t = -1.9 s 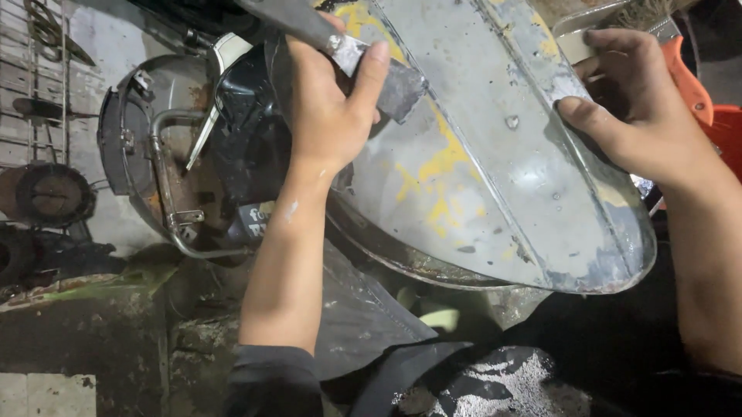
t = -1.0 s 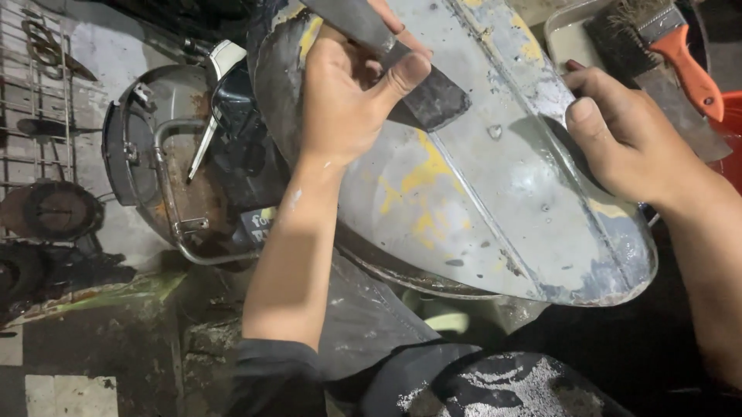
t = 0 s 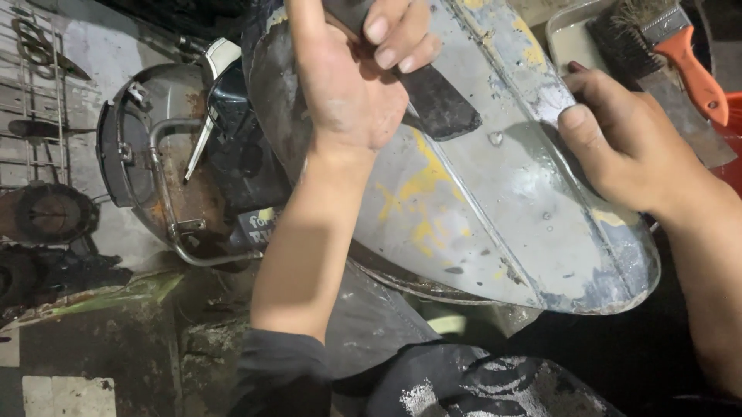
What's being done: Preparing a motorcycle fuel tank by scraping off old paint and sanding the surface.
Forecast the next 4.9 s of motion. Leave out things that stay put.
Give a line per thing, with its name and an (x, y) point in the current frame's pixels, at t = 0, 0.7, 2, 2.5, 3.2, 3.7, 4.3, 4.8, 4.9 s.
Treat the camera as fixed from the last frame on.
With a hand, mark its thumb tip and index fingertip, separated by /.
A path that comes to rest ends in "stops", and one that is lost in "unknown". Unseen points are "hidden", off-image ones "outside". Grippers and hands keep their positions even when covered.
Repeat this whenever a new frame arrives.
gray-handled paint scraper: (400, 56) (403, 63) (411, 69) (417, 88) (445, 113) (427, 101) (447, 128) (425, 109) (462, 141)
gray metal tank shell with yellow paint patches: (464, 148) (461, 146) (462, 143) (457, 145) (458, 141) (452, 137) stops
left hand: outside/(366, 35) outside/(382, 53) outside/(392, 67) outside/(403, 80) (457, 25)/(431, 92) (448, 26)/(436, 101) (474, 59)/(444, 119) (451, 58)/(443, 120) (497, 76)/(445, 146)
right hand: (565, 115)/(557, 101) (548, 132)/(561, 119) (547, 131)/(576, 127) (546, 129)/(575, 127) (546, 127)/(579, 127) (547, 125)/(574, 125) (544, 125)/(579, 130) (545, 125)/(573, 126) (544, 124)/(580, 125)

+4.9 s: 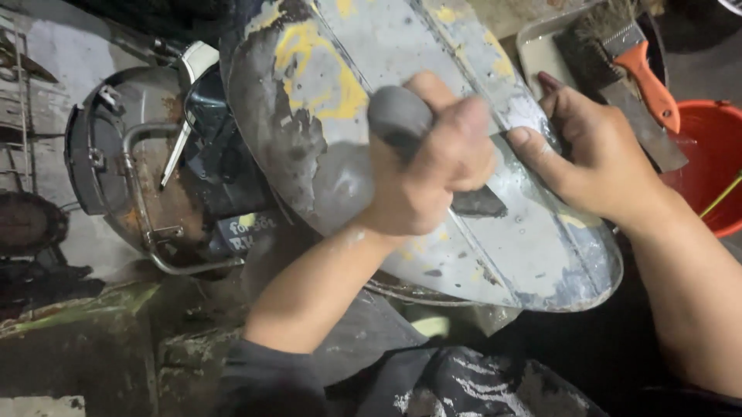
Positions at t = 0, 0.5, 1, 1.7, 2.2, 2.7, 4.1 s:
gray-handled paint scraper: (435, 156) (446, 133) (423, 93) (439, 100) (442, 108) (414, 285) (404, 288)
left hand: (464, 98)/(419, 159) (475, 164)/(457, 82) (463, 92)/(418, 22) (467, 70)/(474, 76) (469, 73)/(451, 125) (436, 257)/(433, 269) (433, 247)/(458, 240)
right hand: (514, 135)/(547, 136) (516, 134)/(542, 137) (514, 136)/(543, 141) (514, 135)/(543, 138) (513, 132)/(549, 139) (510, 134)/(544, 140) (512, 161)/(545, 136)

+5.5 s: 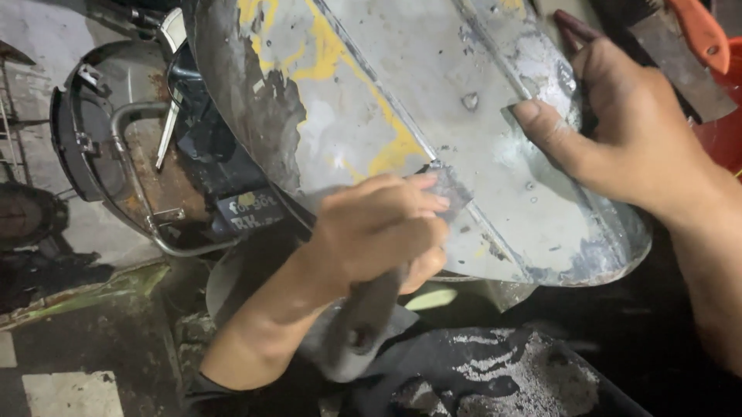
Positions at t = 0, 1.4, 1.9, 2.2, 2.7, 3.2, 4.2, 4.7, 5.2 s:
gray-handled paint scraper: (388, 269) (375, 279) (373, 267) (361, 266) (352, 255) (365, 271) (384, 268) (383, 283) (373, 279)
left hand: (440, 225)/(428, 242) (439, 342)/(397, 287) (451, 281)/(390, 262) (417, 274)/(379, 263) (429, 261)/(383, 263) (420, 281)/(374, 269) (433, 277)/(396, 281) (447, 304)/(413, 311) (433, 276)/(384, 272)
right hand: (523, 117)/(556, 81) (520, 120)/(570, 102) (522, 119)/(567, 99) (519, 116)/(568, 95) (522, 115)/(566, 96) (522, 115)/(575, 101) (520, 115)/(567, 97) (520, 117)/(566, 93) (522, 113)/(573, 98)

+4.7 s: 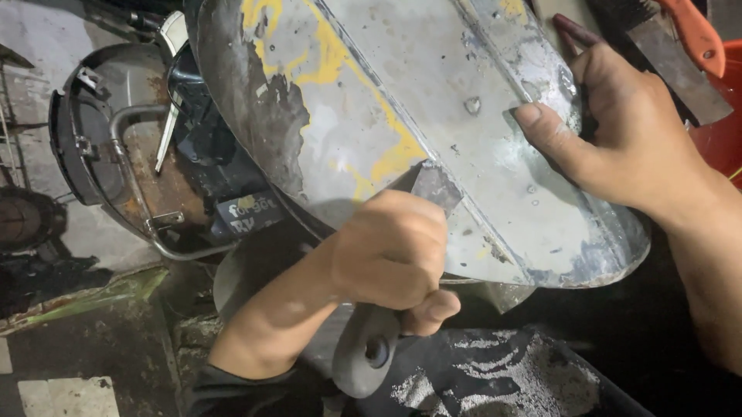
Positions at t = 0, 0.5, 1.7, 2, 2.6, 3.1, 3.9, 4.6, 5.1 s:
gray-handled paint scraper: (392, 284) (382, 280) (407, 304) (411, 306) (414, 312) (427, 314) (424, 320) (427, 320) (430, 327)
left hand: (457, 305)/(421, 312) (442, 276)/(392, 273) (472, 301)/(407, 291) (472, 303)/(443, 309) (479, 303)/(418, 306) (493, 332)/(434, 321) (496, 329)/(432, 322) (510, 328)/(440, 324) (511, 344)/(441, 331)
right hand: (524, 119)/(569, 95) (526, 115)/(576, 100) (527, 116)/(574, 102) (523, 118)/(571, 105) (525, 116)/(571, 96) (524, 118)/(580, 105) (525, 114)/(577, 99) stops

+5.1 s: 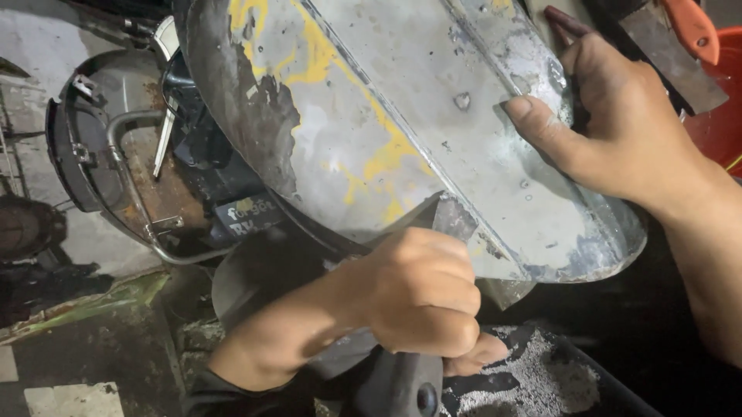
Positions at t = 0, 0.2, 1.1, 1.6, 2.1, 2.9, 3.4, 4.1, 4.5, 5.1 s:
gray-handled paint scraper: (423, 324) (435, 325) (388, 299) (282, 180) (271, 145) (289, 84) (300, 124) (328, 190) (325, 205) (318, 191)
left hand: (504, 339)/(434, 327) (500, 364)/(441, 338) (446, 348)/(443, 299) (208, 187)/(298, 138) (158, 144)/(292, 109) (339, 80)/(306, 59) (335, 121)/(330, 77) (372, 163)/(356, 165) (408, 210)/(352, 181) (360, 144)/(369, 119)

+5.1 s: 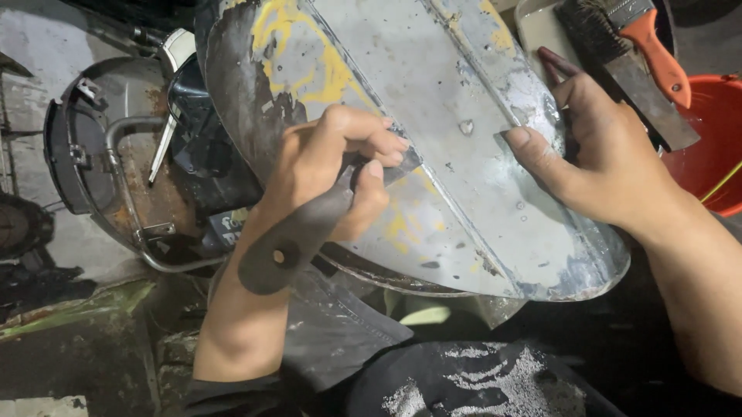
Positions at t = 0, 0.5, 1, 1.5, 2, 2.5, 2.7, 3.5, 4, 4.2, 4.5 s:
gray-handled paint scraper: (334, 203) (340, 198) (343, 209) (345, 224) (339, 204) (348, 204) (344, 208) (326, 206) (320, 194) (325, 190) (330, 184)
left hand: (376, 162)/(385, 140) (378, 163)/(401, 155) (384, 167)/(402, 162) (378, 176)/(392, 185) (375, 162)/(393, 166) (377, 160)/(402, 159) (375, 160)/(394, 167) (365, 162)/(375, 148) (378, 133)/(380, 149) (380, 131)/(381, 148) (387, 125)/(387, 138)
right hand: (514, 140)/(552, 121) (513, 139)/(548, 120) (513, 139)/(552, 123) (514, 140)/(537, 106) (514, 138)/(553, 122) (518, 138)/(545, 116) (517, 138)/(552, 120) (515, 138)/(558, 126) (515, 140)/(549, 122) (516, 138)/(556, 125) (515, 139)/(557, 126)

